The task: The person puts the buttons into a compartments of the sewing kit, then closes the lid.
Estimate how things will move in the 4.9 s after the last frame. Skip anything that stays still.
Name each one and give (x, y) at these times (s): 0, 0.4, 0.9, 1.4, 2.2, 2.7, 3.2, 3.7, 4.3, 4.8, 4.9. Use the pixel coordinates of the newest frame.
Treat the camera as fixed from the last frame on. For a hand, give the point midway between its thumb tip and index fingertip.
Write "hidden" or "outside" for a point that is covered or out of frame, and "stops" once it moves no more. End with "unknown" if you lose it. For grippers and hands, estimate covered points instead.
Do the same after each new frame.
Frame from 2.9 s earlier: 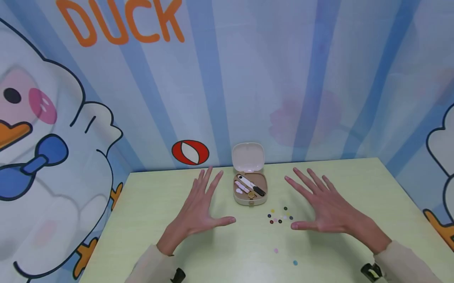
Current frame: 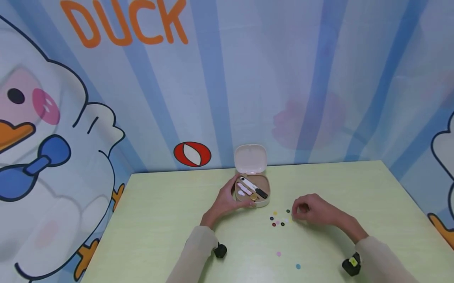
gray button: (293, 218) (280, 200) (267, 190) stops
dark green button: (288, 211) (288, 211) (288, 211) (288, 211) (288, 211) (288, 211) (288, 214) (288, 214) (276, 194) (268, 189) (267, 188)
right hand: (288, 210) (275, 196) (263, 185) (261, 184) (277, 197) (284, 207) (284, 209) (283, 207) (272, 189) (264, 182) (263, 182)

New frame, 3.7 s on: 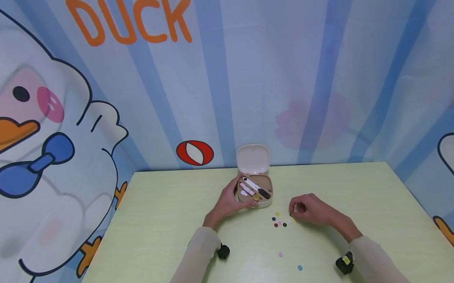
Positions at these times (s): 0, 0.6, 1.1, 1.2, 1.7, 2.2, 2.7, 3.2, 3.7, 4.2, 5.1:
dark green button: (290, 215) (279, 194) (271, 189) stops
right hand: (286, 208) (275, 190) (266, 183) (266, 183) (265, 183) (265, 181) (269, 184) (283, 206) (287, 215) (287, 217) (287, 207)

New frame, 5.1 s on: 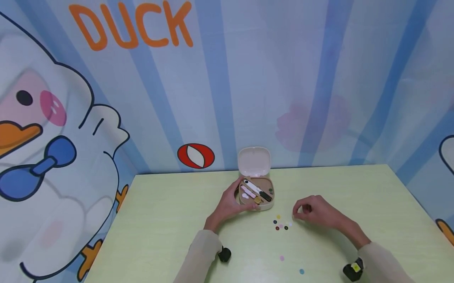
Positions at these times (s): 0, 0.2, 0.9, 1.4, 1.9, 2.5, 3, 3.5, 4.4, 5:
pale yellow button: (294, 219) (290, 210) (271, 192) (266, 189) stops
right hand: (288, 210) (285, 204) (268, 188) (264, 186) (262, 185) (266, 181) (277, 194) (282, 214) (285, 220) (285, 219)

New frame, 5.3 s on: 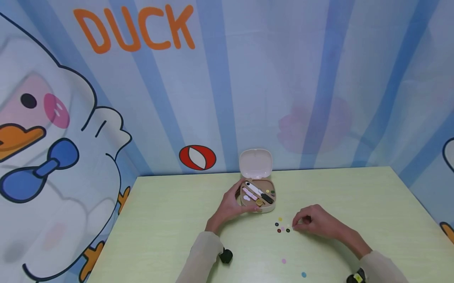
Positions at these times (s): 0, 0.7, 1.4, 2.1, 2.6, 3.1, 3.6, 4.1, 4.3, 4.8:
white button: (293, 228) (288, 211) (275, 191) (269, 193) stops
right hand: (287, 221) (283, 204) (270, 187) (265, 189) (265, 188) (266, 187) (274, 190) (282, 205) (284, 212) (285, 221)

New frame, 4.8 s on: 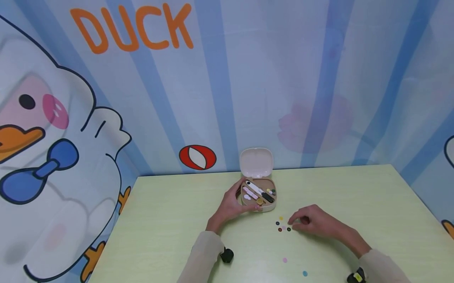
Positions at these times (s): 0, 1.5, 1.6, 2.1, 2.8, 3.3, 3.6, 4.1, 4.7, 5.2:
light green button: (290, 225) (289, 219) (289, 218) (284, 202) (274, 187) stops
right hand: (286, 220) (284, 214) (284, 212) (280, 198) (269, 184) (267, 182) (266, 182) (271, 183) (280, 207) (283, 222)

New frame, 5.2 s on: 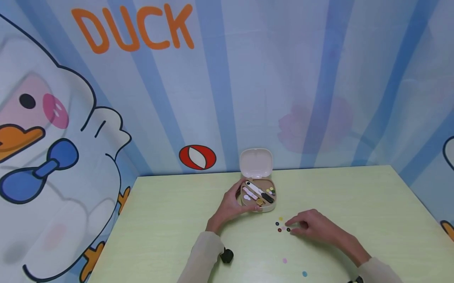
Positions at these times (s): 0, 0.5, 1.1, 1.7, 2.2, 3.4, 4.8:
black button: (288, 230) (289, 233) (292, 237) (290, 235) (286, 218) (265, 186) (264, 188)
right hand: (283, 222) (285, 227) (287, 230) (285, 227) (281, 210) (262, 182) (269, 188)

